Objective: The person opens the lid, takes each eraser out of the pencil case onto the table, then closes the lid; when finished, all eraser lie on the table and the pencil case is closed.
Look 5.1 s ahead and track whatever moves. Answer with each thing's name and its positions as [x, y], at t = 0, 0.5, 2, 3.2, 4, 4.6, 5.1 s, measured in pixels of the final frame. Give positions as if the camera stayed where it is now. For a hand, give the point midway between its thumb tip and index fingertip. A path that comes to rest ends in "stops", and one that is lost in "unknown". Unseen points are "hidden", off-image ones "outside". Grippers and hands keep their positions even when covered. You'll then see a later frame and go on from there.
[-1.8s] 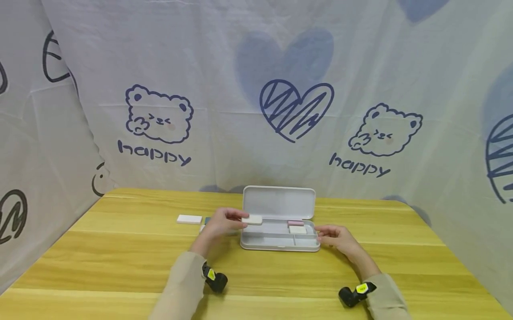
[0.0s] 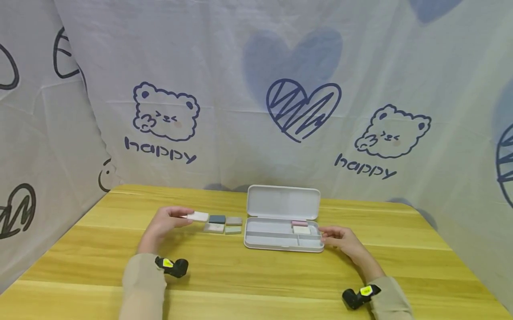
white eraser: [198, 217] [195, 220] [191, 226] stops
left hand: [195, 214] [192, 219] [187, 214] [229, 207] [263, 213] [282, 220] [287, 221]

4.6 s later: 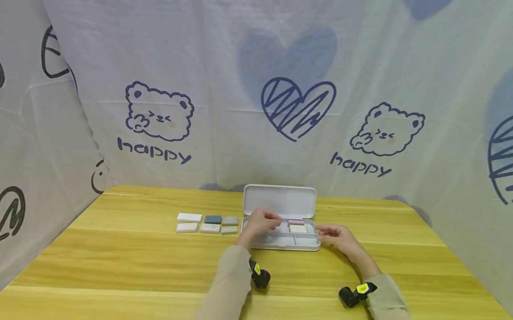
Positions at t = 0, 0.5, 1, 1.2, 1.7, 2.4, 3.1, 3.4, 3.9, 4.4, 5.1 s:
cream eraser: [298, 228] [298, 228] [298, 228] [298, 228] [300, 228] [300, 228] [298, 226] [294, 225] [280, 223] [267, 219] [241, 218]
left hand: [278, 219] [283, 220] [288, 222] [290, 222] [291, 223] [291, 223] [290, 220] [285, 219] [273, 218] [260, 214] [235, 213]

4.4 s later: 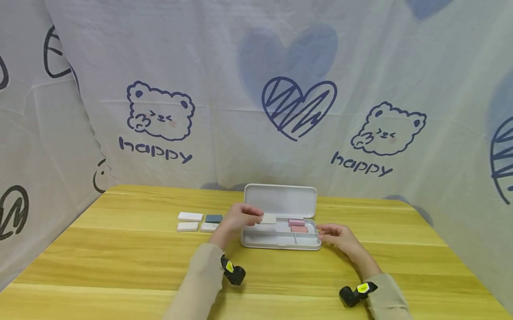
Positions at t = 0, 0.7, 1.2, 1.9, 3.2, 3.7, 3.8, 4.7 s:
cream eraser: [268, 219] [242, 217] [234, 228] [229, 235] stops
left hand: [261, 213] [236, 213] [228, 222] [222, 229] [230, 209] [250, 206] [254, 206] [284, 219]

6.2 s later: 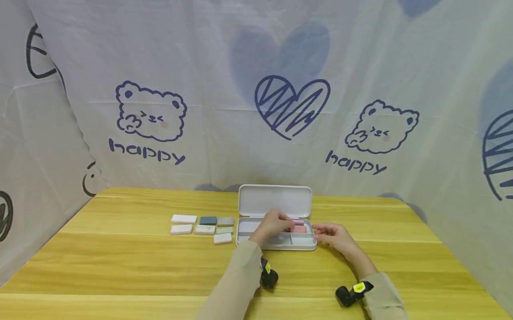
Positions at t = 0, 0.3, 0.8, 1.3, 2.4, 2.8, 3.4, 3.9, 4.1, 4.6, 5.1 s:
salmon red eraser: [299, 229] [300, 229] [300, 228] [298, 225] [264, 218] [244, 217] [225, 216] [211, 220] [207, 222] [204, 235] [204, 238]
left hand: [291, 222] [292, 224] [293, 226] [290, 220] [257, 212] [239, 212] [220, 210] [207, 214] [203, 217] [201, 229] [201, 233]

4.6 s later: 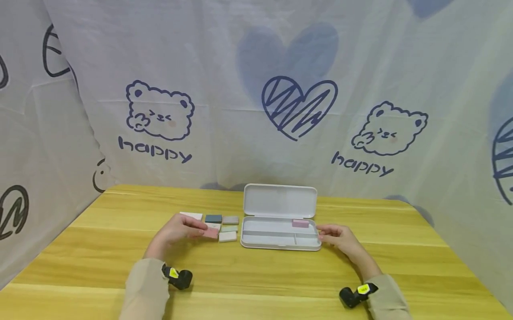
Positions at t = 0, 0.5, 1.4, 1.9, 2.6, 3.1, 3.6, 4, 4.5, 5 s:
left hand: [207, 227] [206, 231] [205, 218] [221, 208] [258, 205] [281, 205] [290, 216] [292, 219] [291, 222] [292, 223]

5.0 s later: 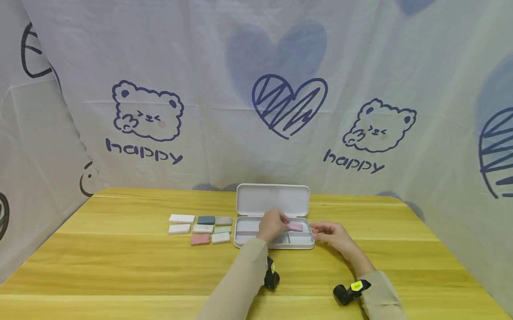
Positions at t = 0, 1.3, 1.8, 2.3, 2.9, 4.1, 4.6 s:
lilac pink eraser: [294, 227] [295, 224] [291, 218] [282, 218] [261, 216] [206, 218] [185, 219]
left hand: [286, 222] [289, 220] [283, 213] [273, 212] [253, 213] [199, 214] [180, 217]

